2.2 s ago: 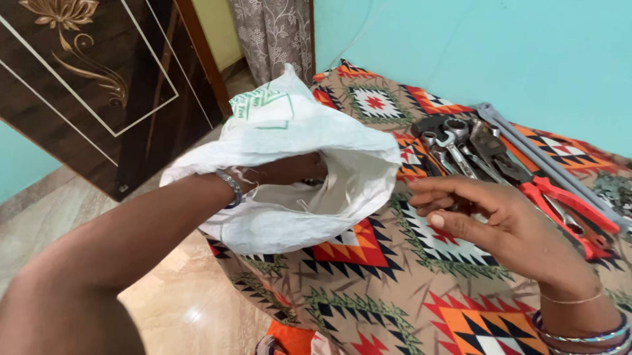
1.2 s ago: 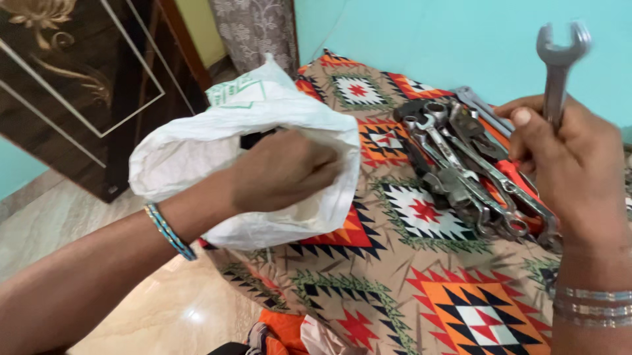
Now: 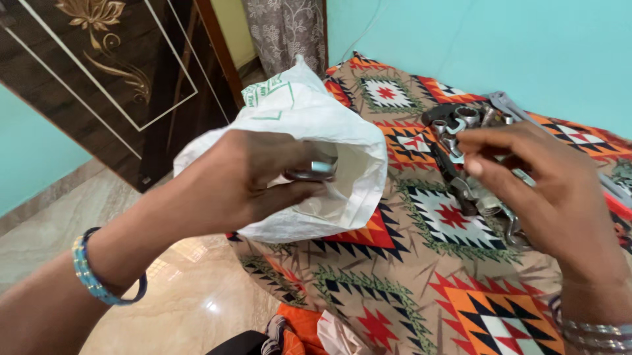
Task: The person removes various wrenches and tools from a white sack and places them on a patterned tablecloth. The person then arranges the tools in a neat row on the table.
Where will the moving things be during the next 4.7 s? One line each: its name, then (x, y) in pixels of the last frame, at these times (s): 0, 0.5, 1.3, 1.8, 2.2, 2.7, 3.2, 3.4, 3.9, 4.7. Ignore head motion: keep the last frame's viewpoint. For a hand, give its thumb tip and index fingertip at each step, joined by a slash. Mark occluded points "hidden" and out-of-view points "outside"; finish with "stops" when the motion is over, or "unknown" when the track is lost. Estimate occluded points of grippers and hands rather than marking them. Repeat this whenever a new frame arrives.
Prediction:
white sack with green print: (291, 148) (291, 148) (332, 135) (334, 138) (313, 160) (309, 162) (333, 160) (335, 160) (335, 160) (290, 156)
silver double open-end wrench: (314, 170) (468, 154) (497, 156) (488, 168) stops
black plastic piece with loop: hidden hidden hidden hidden hidden hidden (353, 188) (392, 198) (521, 133) hidden
left hand: (320, 190)/(332, 166) (369, 157)/(370, 122) (395, 145)/(408, 120) (351, 178)/(352, 162) (309, 196)/(304, 181) (310, 156)/(314, 140) (339, 211)/(364, 169) (379, 229)/(402, 171) (318, 192)/(319, 186) (292, 153)/(293, 149)
right hand: (469, 172)/(464, 140) (482, 185)/(480, 169) (495, 167)/(505, 149) (419, 180)/(404, 148) (396, 217)/(373, 190) (390, 244)/(365, 219) (387, 239)/(386, 192) (395, 236)/(392, 189) (513, 146)/(516, 142) (476, 164)/(479, 153)

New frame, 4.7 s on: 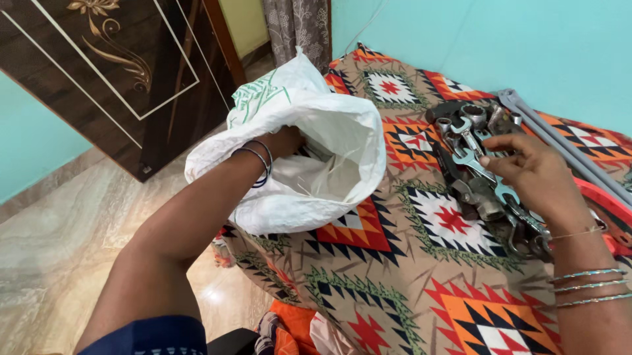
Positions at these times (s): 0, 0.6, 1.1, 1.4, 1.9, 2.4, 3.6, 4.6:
white sack with green print: (291, 148) (300, 149) (300, 151) (303, 147) (303, 147) (303, 147) (284, 150) (325, 128)
large worn steel wrench: hidden hidden hidden (307, 179) (352, 278) (524, 139) (500, 161) (496, 157)
left hand: (295, 145)/(296, 141) (300, 149)/(298, 128) (319, 154)/(317, 147) (292, 181)/(304, 169) (312, 253)/(361, 212) (312, 187)/(323, 180) (293, 140)/(291, 137) (325, 95)/(328, 81)
right hand: (483, 162)/(486, 150) (472, 175)/(470, 158) (452, 190)/(449, 166) (443, 186)/(436, 164) (399, 272)/(394, 207) (525, 164)/(542, 137) (487, 179)/(493, 157) (468, 187)/(472, 165)

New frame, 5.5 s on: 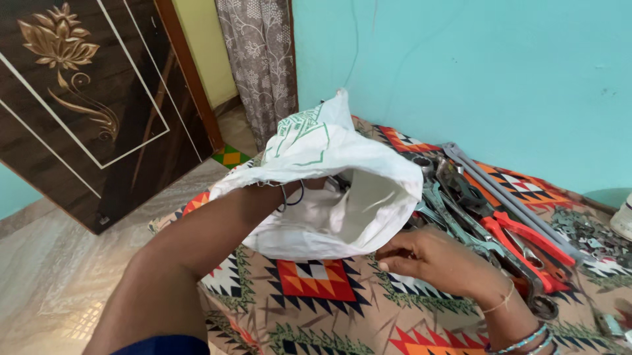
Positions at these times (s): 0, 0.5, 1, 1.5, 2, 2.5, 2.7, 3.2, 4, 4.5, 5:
white sack with green print: (321, 177) (303, 177) (299, 184) (301, 195) (301, 195) (317, 171) (329, 173) (315, 172) (318, 178) (319, 173) (319, 142)
large silver open-end wrench: hidden hidden hidden outside (546, 162) (461, 194) (471, 201) (463, 203) stops
left hand: (325, 149)/(327, 141) (327, 158)/(328, 152) (294, 203)/(300, 196) (174, 320)/(205, 297) (312, 264)/(323, 215) (360, 187)/(371, 161) (364, 176)/(370, 156) (316, 187)/(325, 160) (290, 199)/(299, 189) (287, 192)/(290, 181) (290, 186)/(288, 180)
right hand: (381, 263)/(381, 255) (373, 272)/(369, 252) (387, 274)/(378, 261) outside/(317, 317) (533, 202)/(553, 184) (465, 212)/(477, 201) (479, 214)/(490, 207) (389, 211)/(394, 185) (324, 211)/(327, 203) (321, 169)/(331, 156) (340, 117)/(340, 98)

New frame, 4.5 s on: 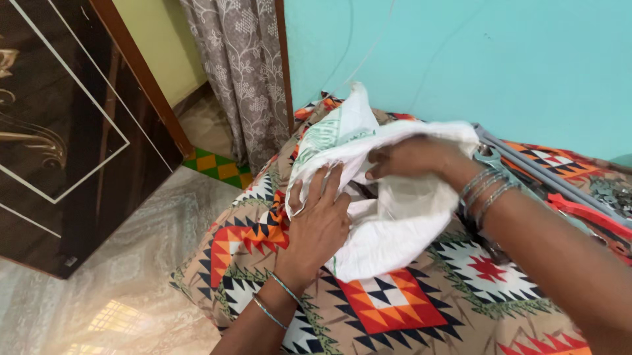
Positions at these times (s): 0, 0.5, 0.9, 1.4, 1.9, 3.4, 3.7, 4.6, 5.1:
white sack with green print: (375, 187) (368, 152) (375, 174) (371, 175) (383, 180) (398, 193) (395, 193) (394, 194) (396, 184)
thin steel wrench: hidden hidden hidden hidden hidden (390, 192) (501, 179) hidden hidden
left hand: (343, 215)/(344, 202) (350, 209)/(344, 202) (353, 198)/(345, 199) (343, 211)/(337, 173) (356, 206)/(363, 182) (344, 200)/(346, 179) (354, 211)/(345, 175) (348, 209)/(326, 155) (336, 205)/(337, 157)
right hand: (369, 181)/(371, 163) (375, 119)/(371, 97) (371, 191)/(369, 183) (386, 236)/(381, 231) (383, 212)/(387, 197) (404, 199)/(401, 201) (517, 181)/(518, 173) (504, 188)/(491, 190) (349, 192)/(342, 182)

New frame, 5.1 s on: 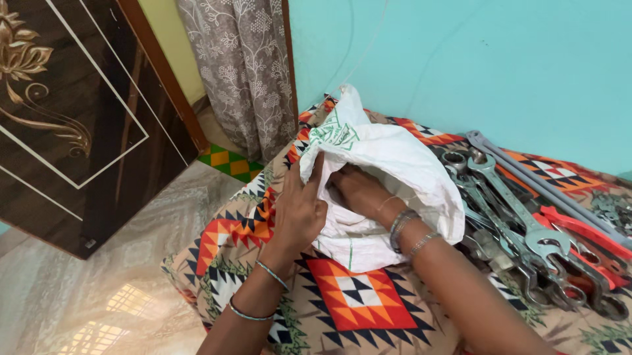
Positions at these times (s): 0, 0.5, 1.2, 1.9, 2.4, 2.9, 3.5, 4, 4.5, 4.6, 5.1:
white sack with green print: (375, 182) (375, 182) (377, 191) (379, 199) (383, 194) (384, 195) (385, 196) (380, 199) (383, 198) (377, 195) (383, 196)
medium steel open-end wrench: hidden hidden (471, 215) (498, 199) (506, 215) (506, 215) (506, 215) hidden hidden hidden hidden
small steel open-end wrench: (350, 198) (350, 198) (350, 198) (350, 198) (350, 198) (364, 201) (383, 206) (557, 192) hidden hidden hidden
left hand: (318, 201)/(319, 153) (316, 200)/(317, 157) (324, 203)/(321, 158) (327, 208)/(323, 162) (332, 207)/(324, 162) (328, 206)/(325, 167) (331, 205)/(324, 163) (332, 209)/(319, 157) (330, 208)/(318, 157) (331, 206)/(320, 159) (326, 203)/(320, 176)
right hand: (336, 189)/(330, 179) (340, 185)/(340, 179) (448, 230)/(430, 221) (494, 185)/(497, 178) (375, 229)/(368, 223) (363, 214)/(358, 200) (385, 204)/(394, 198) (581, 206)/(573, 204) (496, 221)/(493, 206) (447, 242)/(441, 227) (376, 199)/(376, 195)

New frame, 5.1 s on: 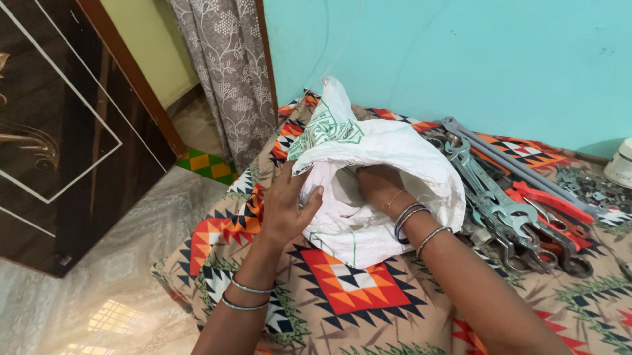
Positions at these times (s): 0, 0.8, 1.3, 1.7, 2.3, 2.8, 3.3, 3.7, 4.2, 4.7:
white sack with green print: (373, 177) (378, 181) (366, 180) (357, 162) (374, 195) (349, 191) (339, 190) (341, 188) (347, 193) (364, 203)
left hand: (321, 189)/(313, 163) (323, 192)/(312, 162) (312, 192)/(296, 149) (303, 178)/(276, 127) (317, 227)/(293, 175) (279, 226)/(250, 183) (284, 228)/(268, 206) (286, 233)/(265, 203) (285, 234)/(265, 206) (287, 240)/(273, 221)
right hand: (365, 185)/(364, 181) (367, 180)/(367, 171) (567, 174)/(556, 165) (574, 162)/(560, 161) (505, 182)/(504, 169) (381, 225)/(367, 211) (297, 210)/(287, 200) (299, 209)/(288, 202) (332, 206)/(316, 199) (472, 293)/(453, 269)

